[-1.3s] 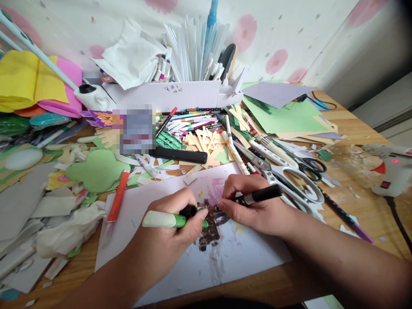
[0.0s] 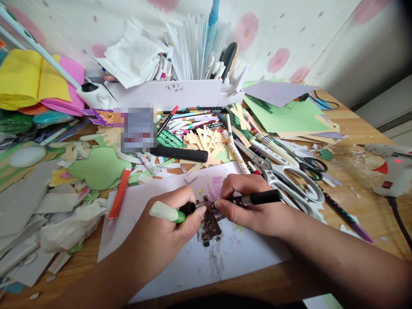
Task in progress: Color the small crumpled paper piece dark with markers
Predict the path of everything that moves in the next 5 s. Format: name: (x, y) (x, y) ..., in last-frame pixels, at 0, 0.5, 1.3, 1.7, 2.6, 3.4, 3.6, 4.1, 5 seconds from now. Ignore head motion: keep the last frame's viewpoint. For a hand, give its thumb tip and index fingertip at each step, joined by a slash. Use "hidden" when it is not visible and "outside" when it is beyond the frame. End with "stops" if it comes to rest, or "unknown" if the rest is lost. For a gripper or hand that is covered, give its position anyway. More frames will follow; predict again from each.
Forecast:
black marker: (256, 198) (258, 193) (258, 200) (260, 195) (255, 209) (264, 197) (259, 195) (260, 193) (260, 189)
green and white marker: (169, 213) (167, 254) (165, 222) (167, 220) (169, 214) stops
black marker cap: (189, 208) (198, 235) (187, 208) stops
left hand: (200, 206)/(187, 223) (210, 224)/(198, 241) (198, 204)/(185, 223) (201, 202)/(187, 220) stops
right hand: (218, 209)/(232, 214) (224, 197)/(236, 203) (222, 204)/(233, 210) (223, 199)/(234, 208) (218, 205)/(231, 212) (224, 195)/(234, 205) (223, 200)/(232, 209) (225, 199)/(236, 208) (229, 191)/(237, 202)

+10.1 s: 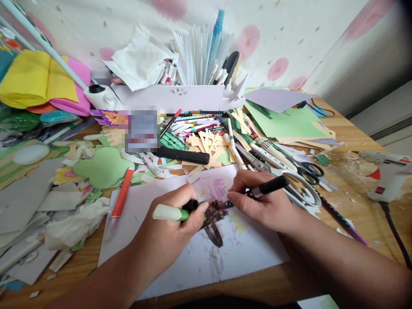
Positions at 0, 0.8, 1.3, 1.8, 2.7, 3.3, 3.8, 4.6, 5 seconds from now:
black marker: (260, 191) (260, 188) (262, 187) (266, 185) (255, 199) (258, 194) stops
right hand: (230, 195)/(236, 204) (232, 193)/(239, 202) (232, 189)/(238, 198) (233, 186)/(240, 197) (221, 200)/(230, 207) (224, 197)/(233, 205) (227, 196)/(236, 204) (226, 200)/(234, 207) (229, 200)/(236, 208)

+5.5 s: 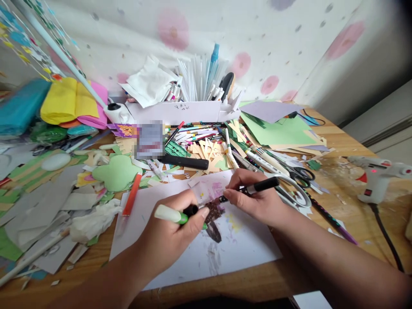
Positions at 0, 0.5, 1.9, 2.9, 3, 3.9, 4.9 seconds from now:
black marker: (254, 188) (252, 189) (247, 190) (250, 184) (250, 185) (245, 187) (244, 186)
green and white marker: (173, 215) (168, 204) (183, 210) stops
black marker cap: (191, 210) (182, 196) (197, 202) stops
left hand: (203, 206)/(191, 221) (195, 194)/(184, 210) (208, 200)/(196, 213) stops

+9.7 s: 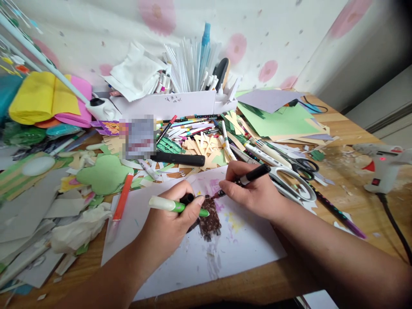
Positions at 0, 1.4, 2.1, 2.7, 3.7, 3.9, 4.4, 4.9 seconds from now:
black marker: (245, 179) (244, 179) (241, 194) (246, 189) (247, 198) (245, 204) (241, 211) (245, 209)
green and white marker: (176, 207) (176, 207) (169, 200) (170, 201) (168, 205) (173, 203) (174, 200) (175, 201)
left hand: (200, 196)/(187, 212) (200, 197)/(187, 212) (192, 191)/(181, 206) (193, 192)/(183, 205) (195, 194)/(184, 209) stops
right hand: (220, 185)/(229, 192) (223, 183)/(232, 190) (211, 199)/(222, 204) (219, 193)/(227, 202) (213, 205)/(224, 211) (210, 212)/(221, 218) (207, 215)/(217, 223) (212, 214)/(223, 221)

